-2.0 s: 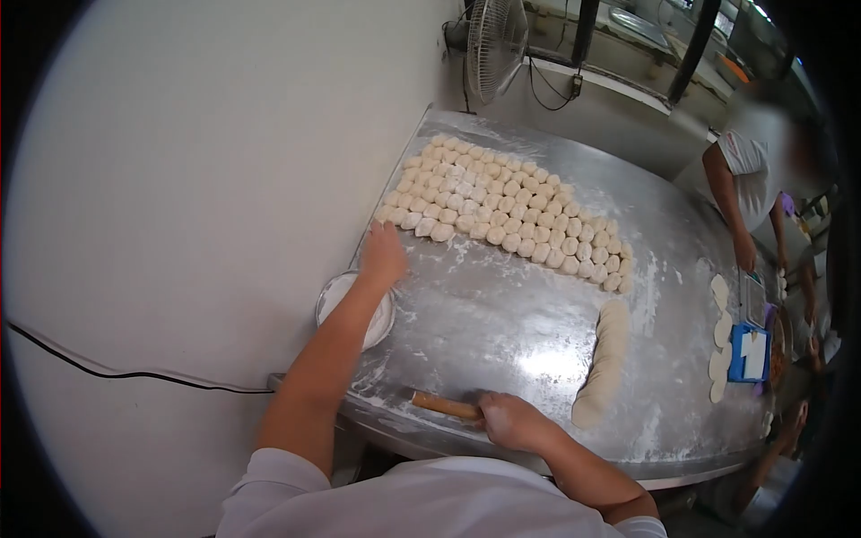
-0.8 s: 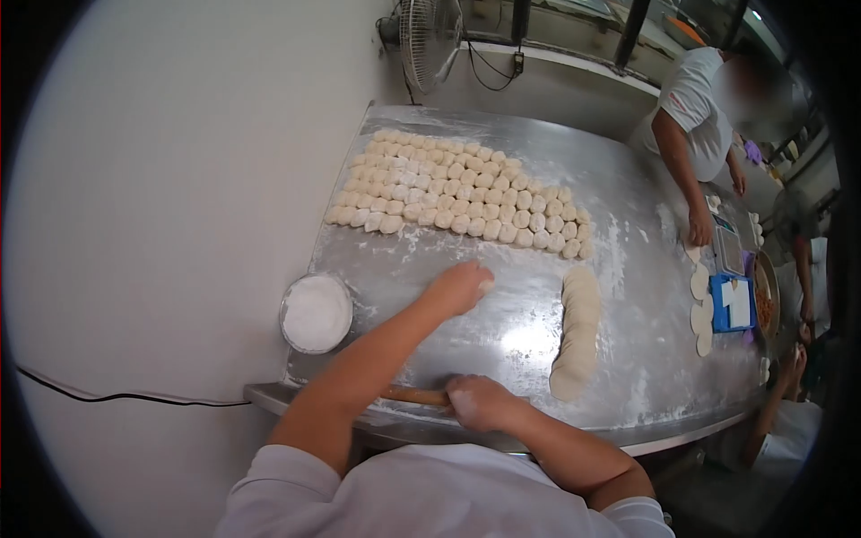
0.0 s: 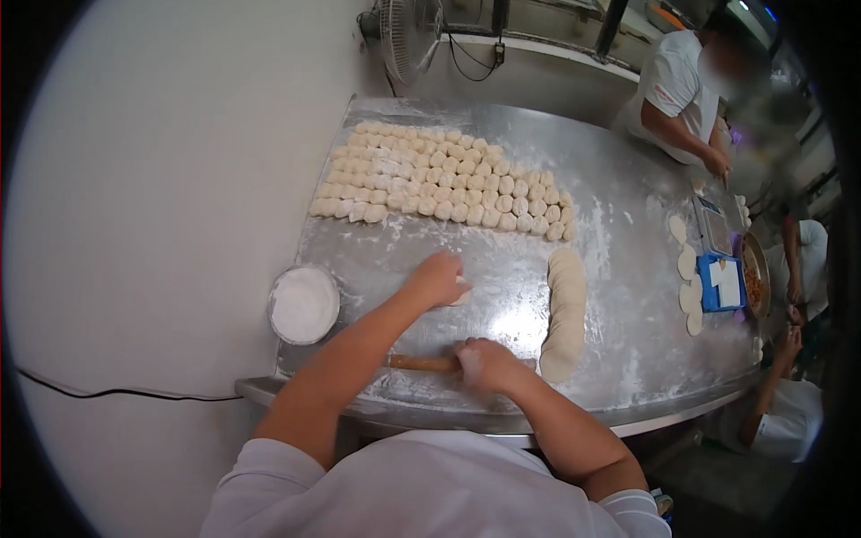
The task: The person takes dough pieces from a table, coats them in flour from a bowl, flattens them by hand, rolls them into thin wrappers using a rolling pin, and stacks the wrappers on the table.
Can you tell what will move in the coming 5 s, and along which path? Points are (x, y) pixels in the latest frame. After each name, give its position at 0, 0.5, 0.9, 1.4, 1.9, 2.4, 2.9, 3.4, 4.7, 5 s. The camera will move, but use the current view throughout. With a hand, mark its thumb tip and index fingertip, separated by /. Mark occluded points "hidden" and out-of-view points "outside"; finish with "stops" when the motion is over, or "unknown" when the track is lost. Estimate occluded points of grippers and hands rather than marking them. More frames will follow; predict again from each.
wooden rolling pin: (455, 364) (469, 346) (446, 301) (447, 309) (459, 322) (465, 333) (460, 329) (442, 301) (453, 321) (448, 314)
small dough piece: (457, 295) (427, 326) (421, 322) (418, 320) (426, 319) (421, 318) (426, 325) (426, 324) (417, 318) (402, 327)
left hand: (468, 282)/(455, 278) (429, 335)/(425, 322) (422, 308)/(412, 308) (417, 316)/(405, 319) (421, 316)/(410, 319) (418, 317)/(409, 320) (422, 322)/(419, 317) (418, 312)/(411, 307) (418, 303)/(411, 300) (406, 320)/(398, 318)
right hand: (459, 379)/(465, 363) (461, 355)/(465, 325) (419, 262)/(435, 228) (430, 281)/(441, 252) (448, 311)/(454, 281) (458, 333)/(465, 301) (456, 325)/(464, 297) (421, 274)/(433, 241) (442, 302)/(453, 273) (427, 291)/(438, 260)

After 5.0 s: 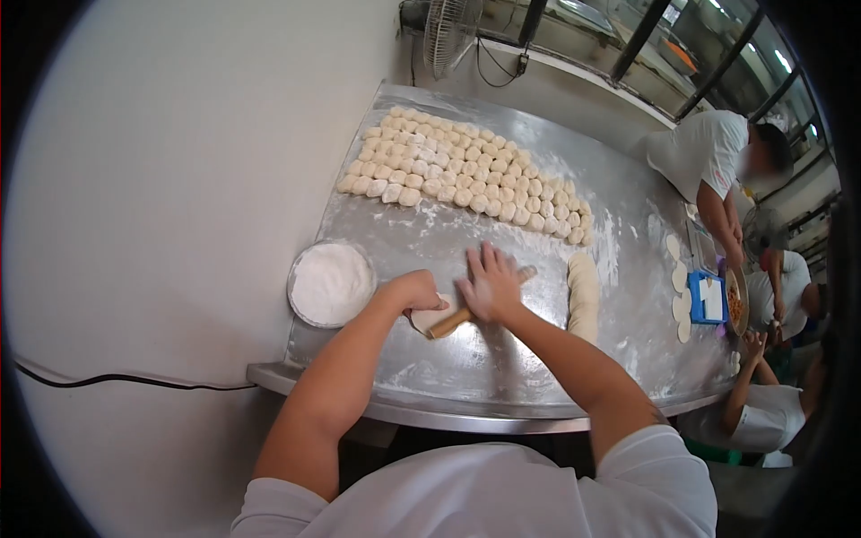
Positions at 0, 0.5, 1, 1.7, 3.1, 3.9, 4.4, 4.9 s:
wooden rolling pin: (482, 304) (484, 314) (496, 338) (495, 385) (491, 357) (499, 351) (513, 343) (501, 344)
small dough piece: (432, 315) (438, 316) (434, 312) (571, 369) (574, 361) stops
small dough piece: (409, 196) (409, 196) (409, 196) (409, 196) (427, 219) (432, 307) (446, 308) (447, 306)
left hand: (440, 307)/(429, 305) (435, 306)/(420, 310) (428, 306)/(416, 301) (576, 368)/(582, 356) (425, 228)/(429, 213) (436, 323)/(433, 301) (448, 324)/(446, 301) (449, 321)/(443, 297)
right hand: (464, 280)/(475, 250) (469, 294)/(482, 266) (492, 347)/(496, 321) (468, 379)/(462, 371) (488, 369)/(486, 359) (494, 361)/(492, 355) (517, 350)/(511, 345) (505, 352)/(497, 346)

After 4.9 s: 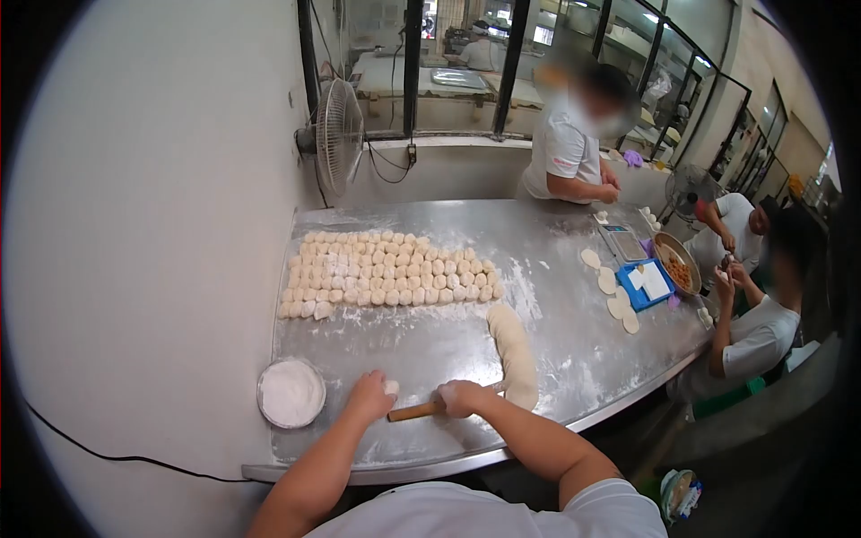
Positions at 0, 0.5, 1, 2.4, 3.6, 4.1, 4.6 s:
wooden rolling pin: (445, 403) (440, 410) (434, 416) (433, 384) (425, 382) (410, 371) (398, 362)
left hand: (394, 399)/(383, 381) (384, 388)/(374, 375) (391, 373)/(377, 375) (398, 390)/(390, 387) (386, 374)/(382, 380) (384, 371)/(376, 375) (376, 378)/(367, 377)
right hand: (450, 409)/(443, 407) (443, 415)/(439, 412) (438, 421)/(432, 418) (421, 395)/(420, 370) (414, 381)/(414, 357) (393, 360)/(395, 333) (371, 343)/(376, 315)

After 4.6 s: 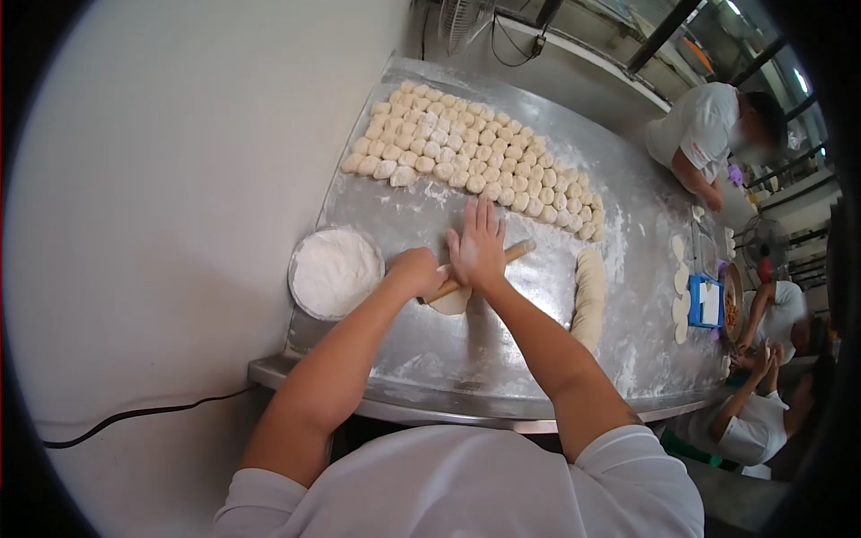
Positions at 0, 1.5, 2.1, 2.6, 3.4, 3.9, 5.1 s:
wooden rolling pin: (476, 273) (498, 316) (485, 293) (471, 372) (482, 342) (488, 340) (506, 325)
small dough piece: (451, 295) (460, 293) (449, 280) (512, 323) (584, 354) stops
small dough piece: (402, 176) (402, 176) (402, 176) (402, 176) (402, 176) (408, 174) (481, 258)
left hand: (442, 282)/(430, 275) (463, 288)/(457, 283) (453, 285)/(437, 278) (539, 311)/(532, 295) (451, 252)/(438, 253) (406, 189)/(411, 173) (504, 236)/(490, 236)
right hand: (454, 239)/(471, 207) (494, 317)/(502, 289) (474, 278)/(483, 255) (475, 380)/(466, 372) (486, 355)/(492, 341) (491, 351)/(493, 340) (510, 338)/(510, 324)

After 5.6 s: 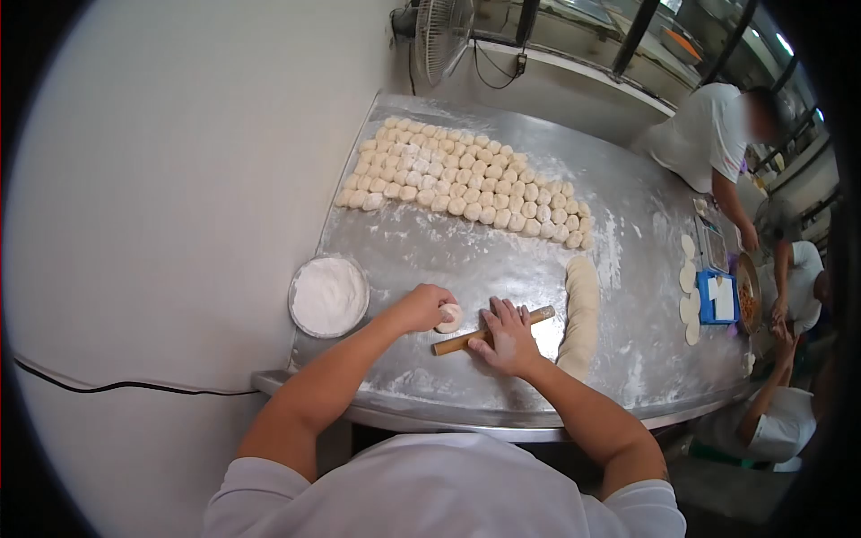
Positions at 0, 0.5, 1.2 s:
wooden rolling pin: (494, 331) (477, 297) (486, 321)
left hand: (452, 319)/(454, 307) (447, 290)/(441, 292) (445, 300)/(435, 306)
right hand: (477, 340)/(484, 310) (456, 268)/(475, 239) (474, 318)/(481, 289)

